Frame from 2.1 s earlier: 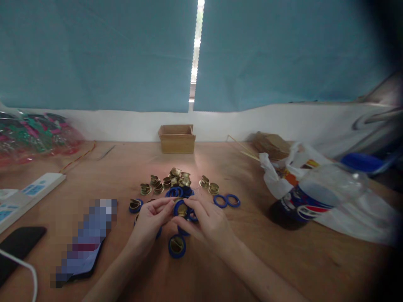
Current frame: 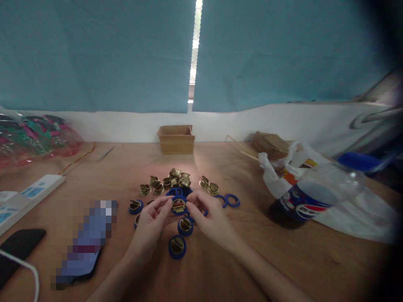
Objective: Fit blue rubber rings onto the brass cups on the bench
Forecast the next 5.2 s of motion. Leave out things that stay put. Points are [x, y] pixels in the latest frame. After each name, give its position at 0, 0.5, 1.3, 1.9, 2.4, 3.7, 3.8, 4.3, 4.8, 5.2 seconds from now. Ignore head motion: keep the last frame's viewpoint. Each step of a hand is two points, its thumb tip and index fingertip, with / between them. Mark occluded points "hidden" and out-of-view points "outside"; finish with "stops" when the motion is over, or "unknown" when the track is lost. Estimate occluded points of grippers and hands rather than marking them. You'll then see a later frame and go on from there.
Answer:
blue rubber ring: [179, 206] [184, 207] [185, 211] [182, 207] [182, 207] [175, 203] [174, 204] [174, 208] stops
brass cup: [179, 206] [184, 206] [185, 211] [182, 206] [182, 207] [175, 202] [174, 203] [174, 207] stops
left hand: [174, 200]/[177, 197] [180, 209]/[183, 198] [185, 214]/[184, 202] [184, 213]/[181, 200] [181, 205]/[182, 205] [182, 211]/[172, 193] [182, 212]/[172, 193] [183, 214]/[176, 200] stops
right hand: [188, 202]/[187, 208] [190, 199]/[193, 209] [193, 207]/[194, 217] [190, 207]/[192, 213] [191, 204]/[195, 215] [190, 202]/[186, 189] [196, 193]/[193, 186] [207, 192]/[207, 193] [200, 194]/[202, 191] [198, 195]/[197, 192]

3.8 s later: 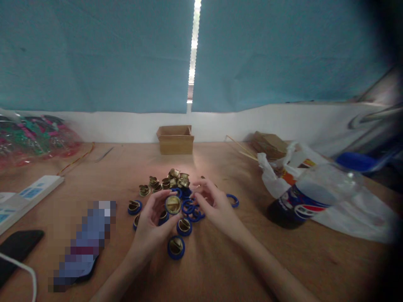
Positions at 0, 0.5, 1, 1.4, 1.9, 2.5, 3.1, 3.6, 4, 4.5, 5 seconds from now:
blue rubber ring: [173, 205] [172, 209] [172, 209] [174, 210] [174, 211] [173, 210] [170, 216] [171, 217] [171, 215] [173, 217] [173, 218]
brass cup: [173, 204] [172, 208] [172, 208] [174, 209] [174, 210] [173, 209] [170, 216] [170, 217] [171, 215] [174, 217] [174, 218]
left hand: [181, 213]/[171, 194] [182, 215]/[174, 200] [181, 215]/[174, 201] [181, 216]/[175, 201] [181, 217]/[176, 203] [180, 215]/[176, 203] [179, 210]/[180, 217] [179, 213]/[181, 222] [180, 214]/[182, 210] [184, 223]/[178, 201] [185, 225]/[177, 199]
right hand: [195, 194]/[192, 186] [206, 192]/[206, 193] [199, 195]/[201, 192] [197, 195]/[196, 192] [197, 196]/[198, 196] [204, 189]/[204, 191] [190, 197]/[189, 205] [184, 208]/[182, 216] [186, 203]/[189, 212] [181, 206]/[183, 218] [178, 212]/[184, 219]

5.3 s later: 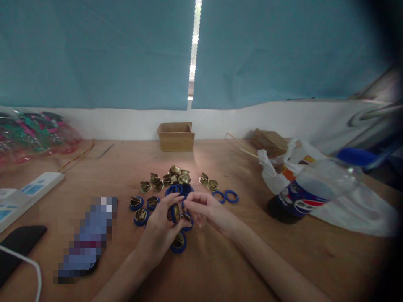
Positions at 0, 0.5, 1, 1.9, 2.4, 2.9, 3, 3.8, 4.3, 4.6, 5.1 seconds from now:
left hand: [185, 217]/[180, 195] [185, 219]/[181, 197] [182, 218]/[181, 199] [187, 219]/[186, 200] [183, 217]/[186, 201] [184, 219]/[187, 202] [184, 219]/[186, 199] [178, 201]/[184, 203] [179, 202]/[180, 210] [179, 203]/[180, 211] [178, 201]/[180, 203]
right hand: [184, 202]/[188, 210] [181, 207]/[188, 215] [178, 210]/[185, 216] [182, 210]/[188, 213] [183, 212]/[189, 214] [182, 214]/[189, 215] [182, 210]/[190, 214] [180, 203]/[187, 213] [179, 205]/[187, 216] [179, 206]/[187, 218] [180, 201]/[188, 214]

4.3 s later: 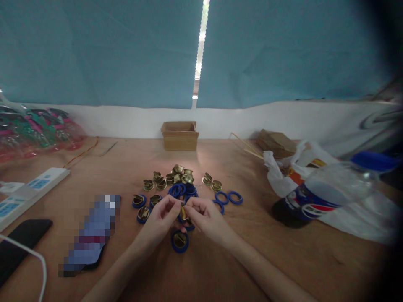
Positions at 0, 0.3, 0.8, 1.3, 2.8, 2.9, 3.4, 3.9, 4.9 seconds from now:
blue rubber ring: [184, 214] [184, 215] [183, 209] [186, 213] [152, 244] [150, 247] stops
brass cup: [184, 214] [184, 215] [183, 209] [184, 214] hidden hidden hidden [150, 245] [150, 245]
blue rubber ring: hidden hidden hidden hidden [191, 200] [192, 197] [206, 179] [206, 178] [200, 186]
brass cup: hidden hidden hidden hidden hidden hidden hidden [192, 184] [201, 186]
left hand: [183, 202]/[183, 210] [183, 203]/[183, 211] [181, 200]/[184, 203] [190, 219]/[189, 210] [152, 249]/[162, 230] [161, 237]/[165, 216] [197, 179]/[189, 177] [194, 187]/[191, 184] [199, 183]/[200, 176]
right hand: [182, 205]/[190, 217] [183, 206]/[191, 218] [183, 201]/[192, 215] [188, 212]/[190, 202] [190, 209]/[196, 208] [191, 204]/[198, 204] [210, 179]/[208, 185] [209, 181]/[204, 173] [197, 193]/[197, 177]

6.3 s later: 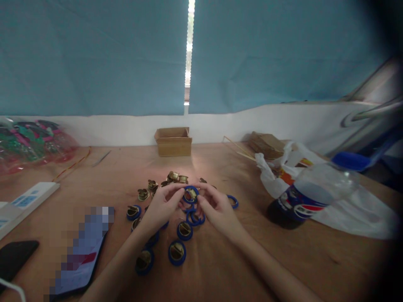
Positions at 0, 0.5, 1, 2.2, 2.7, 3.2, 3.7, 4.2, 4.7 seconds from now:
blue rubber ring: [191, 195] [189, 200] [190, 192] [189, 196] [180, 184] stops
brass cup: [191, 195] [189, 200] [190, 192] [189, 198] [180, 182] stops
left hand: [187, 189]/[193, 187] [186, 194]/[191, 196] [188, 192]/[191, 187] [187, 189]/[192, 189] [185, 188]/[180, 177] stops
right hand: [197, 196]/[190, 187] [198, 199]/[190, 189] [196, 194]/[196, 182] [201, 195]/[194, 186] [206, 187]/[204, 185] [195, 194]/[197, 194] [200, 193]/[200, 196] [197, 195]/[197, 197] [205, 185]/[206, 189]

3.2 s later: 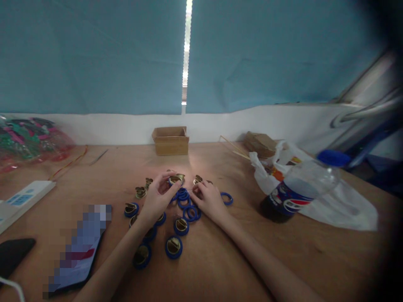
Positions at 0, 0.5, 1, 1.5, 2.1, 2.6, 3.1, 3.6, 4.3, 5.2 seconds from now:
blue rubber ring: [176, 181] [176, 181] [177, 183] [177, 183] [185, 191] [186, 193] [187, 196] [186, 195] stops
brass cup: [176, 179] [176, 179] [177, 181] [177, 181] [186, 191] [187, 193] [185, 196] [184, 195] [184, 195] [189, 194]
left hand: [181, 182]/[177, 174] [181, 183]/[177, 175] [182, 184]/[179, 176] [182, 186]/[179, 176] [190, 200]/[186, 181] [190, 202]/[187, 184] [194, 206]/[190, 185] [193, 204]/[191, 180] [192, 204]/[193, 184] [191, 192]/[193, 187]
right hand: [192, 191]/[194, 192] [197, 191]/[197, 193] [194, 192]/[194, 195] [201, 182]/[202, 187] [198, 181]/[200, 188] [194, 185]/[195, 194] [193, 188]/[198, 198] [191, 194]/[194, 198] [190, 193]/[195, 199] [192, 187]/[194, 196]

